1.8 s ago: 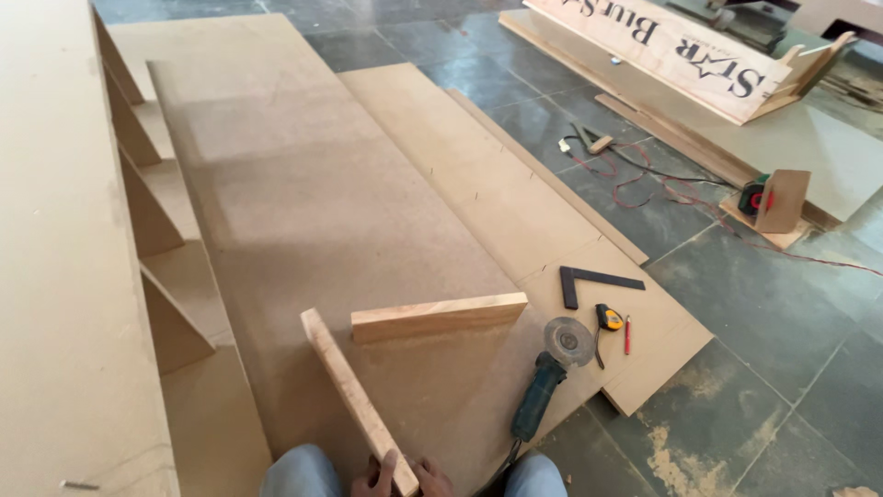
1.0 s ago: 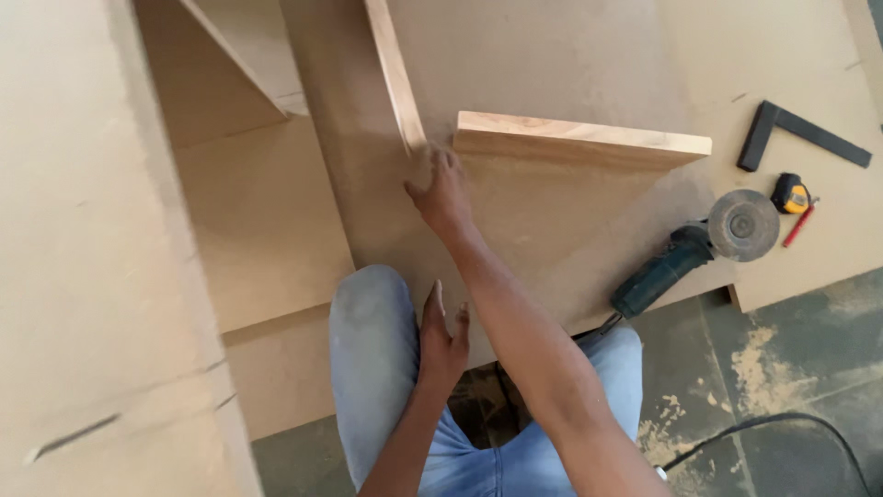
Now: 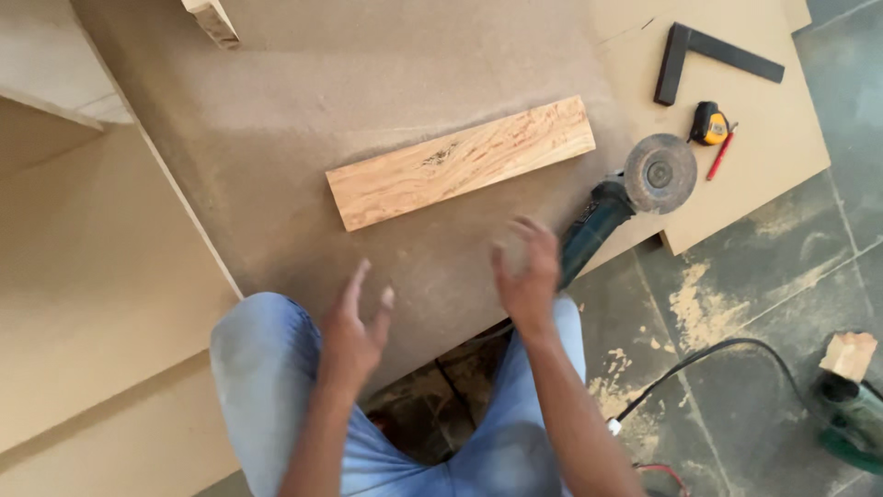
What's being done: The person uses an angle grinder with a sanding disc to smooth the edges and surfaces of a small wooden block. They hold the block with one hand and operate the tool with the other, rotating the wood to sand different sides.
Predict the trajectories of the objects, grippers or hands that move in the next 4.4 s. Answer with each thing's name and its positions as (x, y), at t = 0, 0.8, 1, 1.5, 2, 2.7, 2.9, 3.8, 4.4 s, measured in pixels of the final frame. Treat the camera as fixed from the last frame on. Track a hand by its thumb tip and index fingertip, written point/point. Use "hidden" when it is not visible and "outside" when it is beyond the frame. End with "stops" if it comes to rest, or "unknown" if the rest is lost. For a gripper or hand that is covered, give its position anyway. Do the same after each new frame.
wooden block with dark grain marks: (462, 163) (463, 187) (467, 187) (474, 195) (488, 197) (494, 206) stops
angle grinder with sanding disc: (614, 207) (602, 228) (617, 223) (600, 253) (597, 244) (521, 238) (475, 242) (461, 251) (457, 272)
left hand: (391, 294)/(363, 264) (366, 258)/(330, 203) (369, 269)/(330, 209) (379, 267)/(342, 205) (381, 270)/(353, 200) (385, 277)/(362, 208) (384, 282)/(362, 214) stops
right hand: (499, 247)/(514, 225) (585, 239)/(578, 238) (586, 246)/(586, 234) (585, 264)/(579, 245) (595, 239)/(584, 235) (508, 258)/(535, 226) (468, 271)/(495, 233) (459, 282)/(480, 238) (462, 306)/(481, 266)

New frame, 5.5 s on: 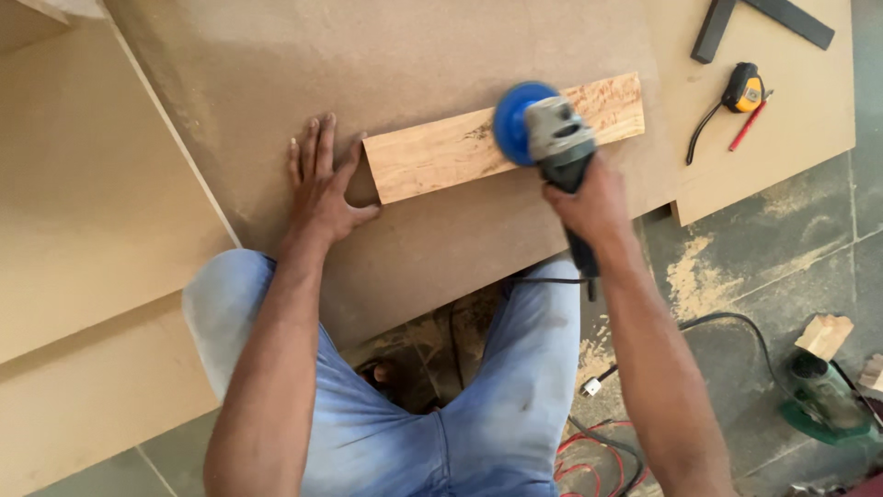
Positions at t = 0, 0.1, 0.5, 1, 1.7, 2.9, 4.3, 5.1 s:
wooden block with dark grain marks: (505, 138) (503, 138) (508, 135) (506, 128) (445, 143) (457, 136) (452, 138) (447, 127)
angle grinder with sanding disc: (566, 163) (594, 159) (556, 178) (501, 196) (572, 185) (546, 163) (497, 196) (626, 189)
left hand: (378, 214)/(362, 136) (378, 214)/(362, 136) (378, 211)/(363, 130) (377, 207)/(359, 127) (321, 208)/(278, 107) (380, 190)/(348, 106) (376, 188)/(339, 107) (375, 186)/(336, 106)
right hand: (547, 187)/(577, 153) (575, 179)/(608, 153) (542, 205)/(570, 175) (500, 233)/(527, 197) (557, 208)/(591, 184) (530, 191)/(562, 159) (490, 227)/(520, 196) (601, 207)/(639, 190)

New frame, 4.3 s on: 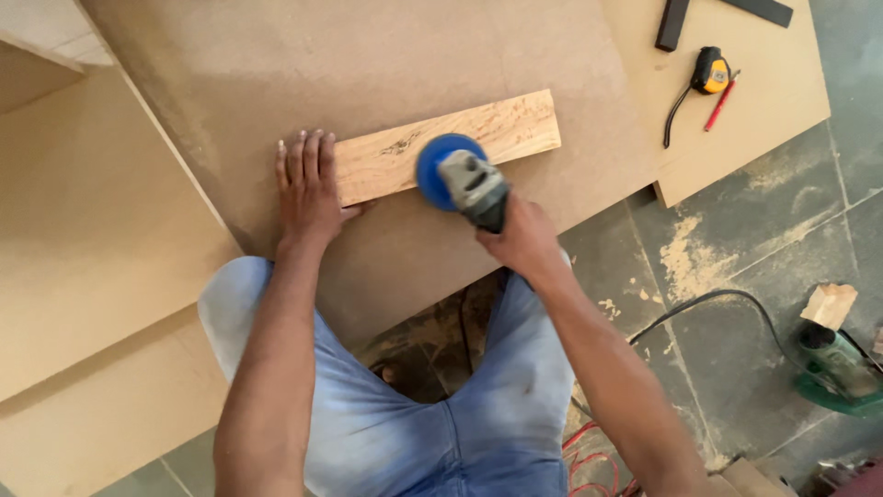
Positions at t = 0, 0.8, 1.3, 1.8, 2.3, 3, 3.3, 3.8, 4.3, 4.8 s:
wooden block with dark grain marks: (436, 152) (430, 143) (434, 140) (436, 139) (436, 146) (472, 140) (470, 153) (463, 150) (464, 150) (456, 159)
angle grinder with sanding disc: (483, 202) (608, 184) (560, 187) (499, 161) (551, 151) (614, 162) (560, 186) (506, 202) (394, 211) (456, 209)
left hand: (370, 206)/(328, 134) (368, 204)/(325, 133) (366, 202)/(324, 130) (366, 199)/(325, 128) (369, 203)/(331, 132) (377, 181)/(355, 151) (362, 191)/(351, 157) (334, 198)/(332, 170) (337, 196)/(337, 174) (330, 210)/(332, 181)
right hand: (479, 231)/(505, 200) (586, 204)/(622, 183) (549, 216)/(575, 190) (496, 197)/(518, 167) (539, 177)/(569, 152) (586, 189)/(614, 154) (546, 219)/(583, 189) (496, 236)/(531, 201) (400, 247)/(425, 201) (453, 242)/(481, 203)

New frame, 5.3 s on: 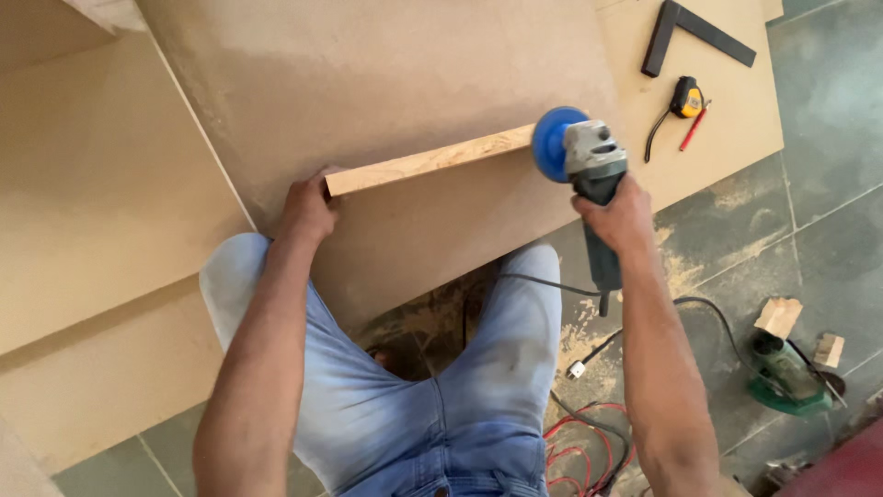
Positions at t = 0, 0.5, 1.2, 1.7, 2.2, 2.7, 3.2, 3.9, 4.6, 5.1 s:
wooden block with dark grain marks: (457, 155) (449, 157) (444, 151) (445, 147) (466, 135) (468, 134) (454, 151) (457, 149) (467, 147) (469, 135)
angle grinder with sanding disc: (597, 179) (524, 201) (585, 179) (651, 153) (456, 180) (415, 195) (623, 163) (511, 168) (518, 173) (465, 157)
left hand: (340, 196)/(343, 170) (336, 196)/(334, 175) (325, 196)/(332, 171) (331, 191)/(332, 172) (337, 185)/(341, 160) (338, 189)/(341, 159) (329, 201)/(334, 170) (336, 217)/(313, 129) (349, 202)/(338, 126) (355, 201)/(337, 125)
right hand: (577, 200)/(609, 181) (521, 227)/(548, 196) (570, 202)/(602, 170) (627, 174)/(654, 157) (456, 215)/(481, 174) (423, 224)/(442, 180) (596, 180)/(623, 164) (500, 189)/(527, 161) (493, 192)/(518, 171) (454, 187)/(479, 152)

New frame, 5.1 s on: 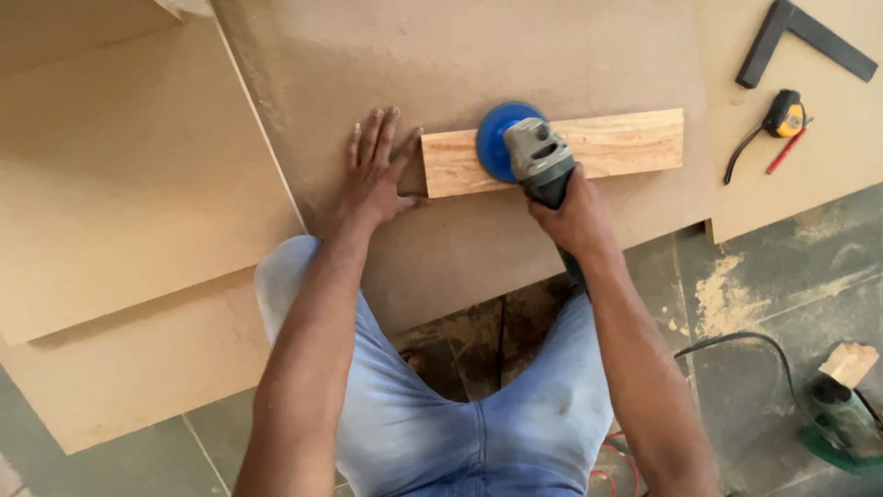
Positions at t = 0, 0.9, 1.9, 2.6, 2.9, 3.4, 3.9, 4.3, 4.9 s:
wooden block with dark grain marks: (553, 152) (550, 168) (551, 165) (551, 158) (546, 158) (537, 155) (537, 153) (544, 156) (521, 168)
angle grinder with sanding disc: (548, 175) (522, 190) (528, 223) (585, 217) (622, 212) (547, 217) (657, 207) (524, 182) (659, 192)
left hand: (425, 205)/(419, 127) (426, 213)/(421, 140) (421, 209)/(420, 136) (419, 203)/(418, 132) (417, 207)/(412, 122) (412, 201)/(408, 128) (412, 203)/(406, 129) (414, 202)/(414, 127) (403, 211)/(400, 137)
right hand: (532, 205)/(563, 171) (507, 217)/(536, 185) (516, 251)/(541, 221) (568, 239)/(598, 216) (599, 232)/(634, 216) (540, 243)/(571, 218) (634, 225)/(670, 205) (513, 211)/(546, 181) (635, 205)/(666, 190)

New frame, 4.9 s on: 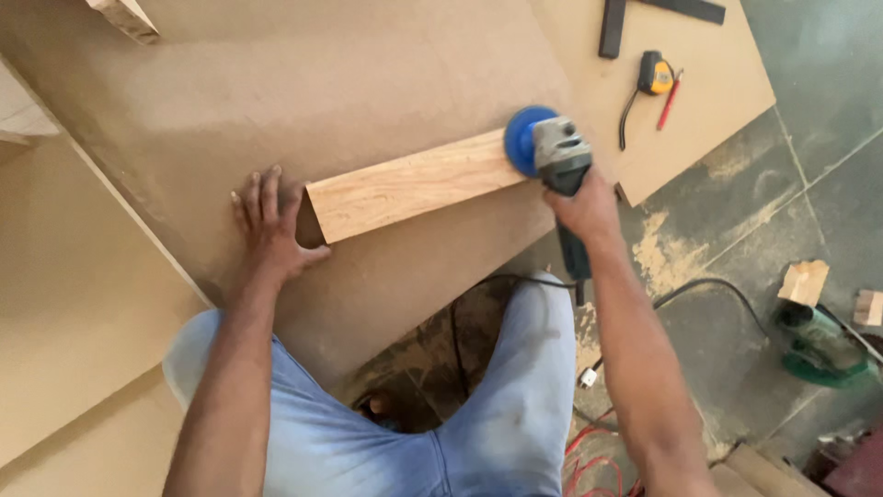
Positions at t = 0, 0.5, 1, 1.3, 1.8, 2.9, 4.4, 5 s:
wooden block with dark grain marks: (432, 182) (437, 175) (435, 176) (432, 172) (428, 172) (424, 170) (425, 167) (451, 177)
angle grinder with sanding disc: (564, 173) (504, 194) (601, 183) (596, 200) (485, 224) (560, 194) (619, 217) (653, 221)
left hand: (327, 254)/(302, 184) (400, 225)/(376, 150) (404, 224)/(385, 152) (401, 219)/(382, 148) (388, 224)/(357, 156) (390, 221)/(358, 155) (400, 219)/(353, 148) (407, 211)/(388, 171)
right hand: (546, 191)/(572, 169) (498, 222)/(522, 192) (583, 202)/(612, 183) (575, 221)/(605, 202) (488, 251)/(508, 218) (548, 221)/(580, 199) (601, 228)/(626, 212) (623, 237)/(649, 213)

